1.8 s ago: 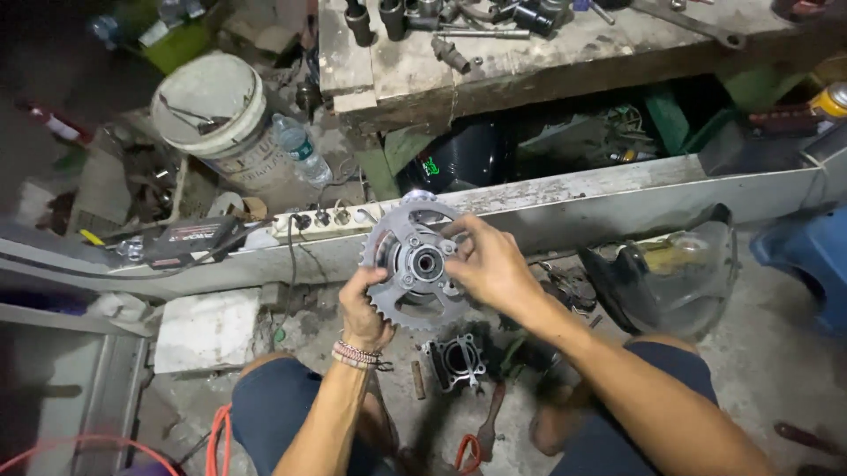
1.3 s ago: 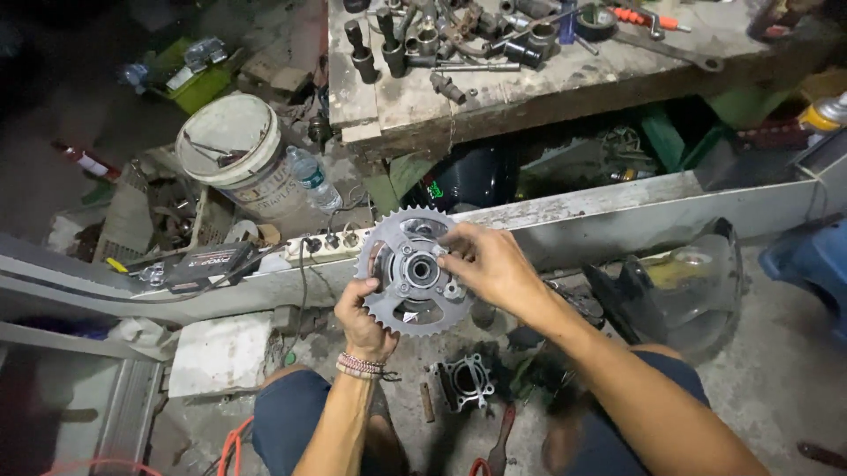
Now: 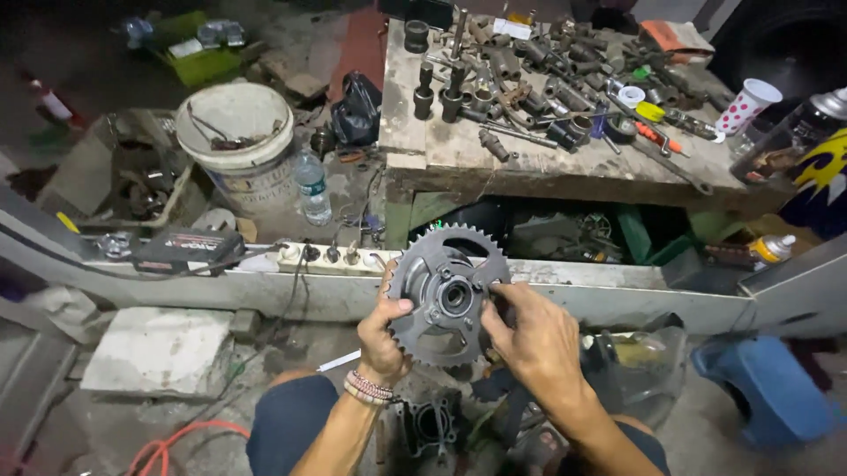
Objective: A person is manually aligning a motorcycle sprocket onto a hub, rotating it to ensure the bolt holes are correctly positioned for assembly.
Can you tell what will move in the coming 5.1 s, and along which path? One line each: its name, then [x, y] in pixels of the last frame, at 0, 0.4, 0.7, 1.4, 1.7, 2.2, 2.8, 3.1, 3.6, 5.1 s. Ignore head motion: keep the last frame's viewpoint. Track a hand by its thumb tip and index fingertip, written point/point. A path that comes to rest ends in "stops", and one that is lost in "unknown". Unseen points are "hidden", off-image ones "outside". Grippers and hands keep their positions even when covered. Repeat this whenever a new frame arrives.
small metal locking plate: hidden hidden hidden [494, 301] [498, 308] [494, 302] [478, 289] [476, 291] [477, 296] [481, 305]
left hand: [403, 299]/[406, 257] [408, 299]/[413, 258] [412, 296]/[418, 256] [415, 259]/[417, 276] [420, 260]/[420, 277] [417, 259]/[416, 276] [418, 257]/[416, 273] [417, 258]/[414, 274] [423, 264]/[422, 280] [410, 289]/[418, 292]
right hand: [486, 307]/[495, 287] [484, 307]/[497, 293] [484, 311]/[496, 297] [519, 283]/[514, 286] [494, 279]/[515, 281] [495, 314]/[497, 266] [475, 306]/[494, 263] [476, 301]/[494, 261] [479, 300]/[490, 265] [493, 280]/[510, 253]

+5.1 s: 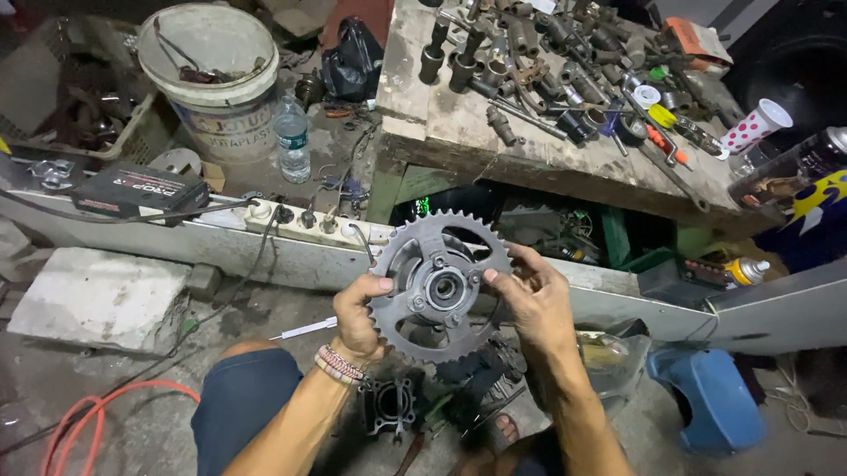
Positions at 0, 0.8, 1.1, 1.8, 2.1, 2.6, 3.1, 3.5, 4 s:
left hand: [393, 271]/[400, 275] [393, 267]/[395, 281] [383, 268]/[387, 277] [396, 252]/[425, 230] [405, 245]/[410, 266] [386, 248]/[410, 248] [412, 257]/[421, 235] [429, 268]/[420, 271] [431, 280]/[425, 267]
right hand: [485, 274]/[505, 247] [471, 280]/[472, 246] [468, 283]/[469, 248] [473, 303]/[484, 242] [467, 301]/[481, 238] [491, 276]/[485, 233] [473, 275]/[476, 262] [477, 275]/[479, 263] [482, 276]/[483, 267]

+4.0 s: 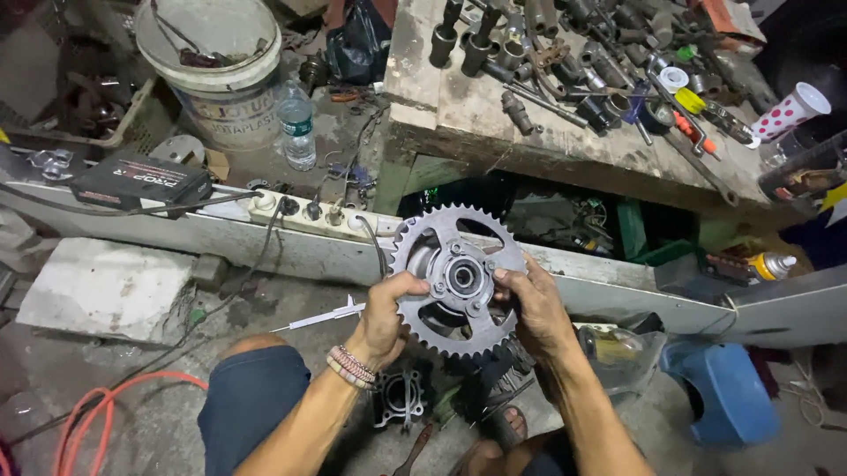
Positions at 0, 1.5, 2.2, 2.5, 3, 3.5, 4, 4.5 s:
steel sprocket with hub: [458, 279] [469, 275] [457, 286] [462, 304] [465, 310] [463, 306] [462, 319] [457, 308]
left hand: [441, 279]/[434, 263] [423, 263]/[442, 255] [377, 261]/[421, 252] [387, 269]/[434, 266] [414, 282]/[435, 293] [418, 285]/[438, 274] [429, 283]/[434, 285] [431, 267]/[432, 277]
right hand: [494, 274]/[496, 264] [520, 243]/[506, 240] [505, 250]/[497, 237] [508, 256]/[495, 235] [493, 258]/[496, 239] [470, 289]/[474, 261] [466, 301]/[489, 290] [476, 289]/[475, 280]

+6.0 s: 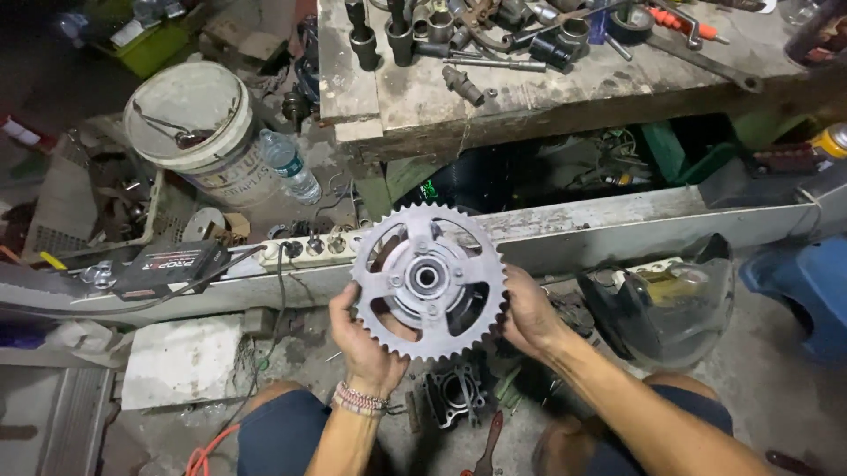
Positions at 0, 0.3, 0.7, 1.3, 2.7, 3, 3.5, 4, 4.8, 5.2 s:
steel sprocket with hub: [427, 280] [441, 274] [438, 280] [453, 284] [453, 299] stops
small metal locking plate: [443, 255] [456, 250] [453, 258] [461, 258] hidden hidden hidden hidden hidden hidden
left hand: [349, 285]/[375, 259] [444, 305]/[420, 258] [428, 315]/[422, 280] [436, 328]/[417, 274] [432, 266]/[429, 280] [436, 271]/[431, 281] [437, 275]/[430, 280] [436, 274]/[425, 280] [432, 281]/[420, 284] [438, 274]/[422, 283]
right hand: [473, 262]/[462, 273] [484, 299]/[488, 292] [479, 296]/[485, 275] [483, 272]/[476, 245] [471, 291]/[466, 267] [473, 289]/[469, 268] [472, 277]/[471, 267] [479, 285]/[487, 247] [466, 296]/[485, 242] [472, 308]/[476, 249]

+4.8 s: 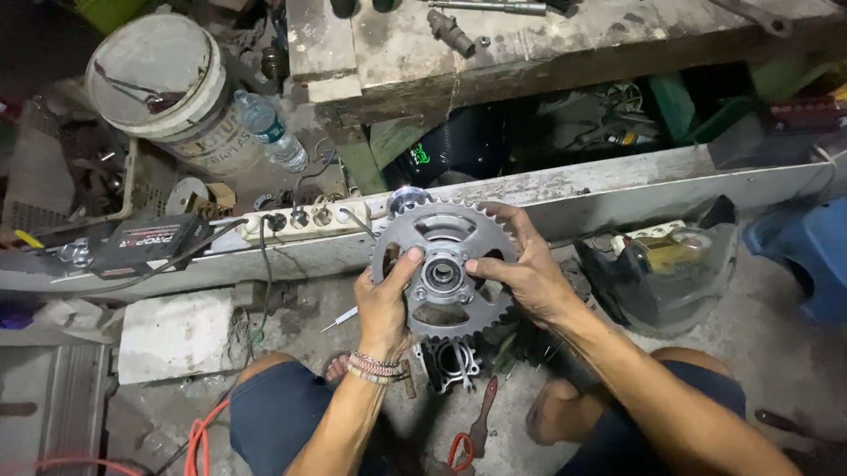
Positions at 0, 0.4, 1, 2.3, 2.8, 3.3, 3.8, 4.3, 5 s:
steel sprocket with hub: [445, 271] [442, 272] [433, 261] [422, 252] [390, 255] [395, 262] [440, 267] [420, 244] [409, 255]
left hand: [420, 255]/[409, 258] [426, 249]/[409, 258] [410, 246]/[390, 264] [366, 240]/[430, 221] [346, 253]/[383, 226] [314, 255]/[401, 225] [364, 256]/[441, 231] [350, 241]/[411, 210] [342, 243]/[408, 219]
right hand: [456, 272]/[476, 213] [462, 284]/[467, 220] [450, 273]/[460, 214] [420, 319]/[412, 276] [405, 339]/[370, 289] [436, 261]/[435, 253] [439, 290]/[447, 205] [441, 346]/[428, 253] [439, 301]/[429, 242]

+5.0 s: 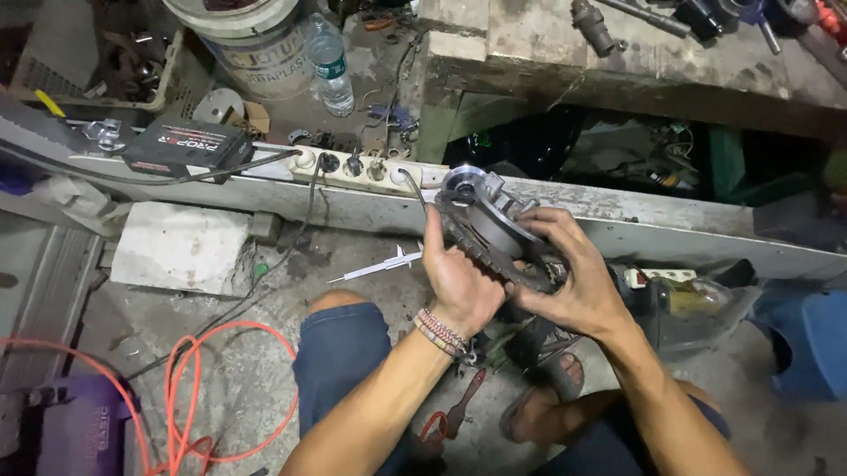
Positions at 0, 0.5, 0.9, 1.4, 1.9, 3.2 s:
steel sprocket with hub: [492, 238] [496, 235] [496, 235] [509, 217] [556, 197] [480, 224]
left hand: [431, 207]/[499, 202] [434, 190]/[520, 203] [432, 191]/[522, 209] [471, 200]/[508, 193] [452, 212]/[415, 192] [475, 268]/[472, 235]
right hand: [508, 290]/[516, 230] [513, 277]/[526, 223] [507, 282]/[525, 227] [524, 245]/[552, 209] [597, 215]/[582, 217] [579, 228]/[591, 214]

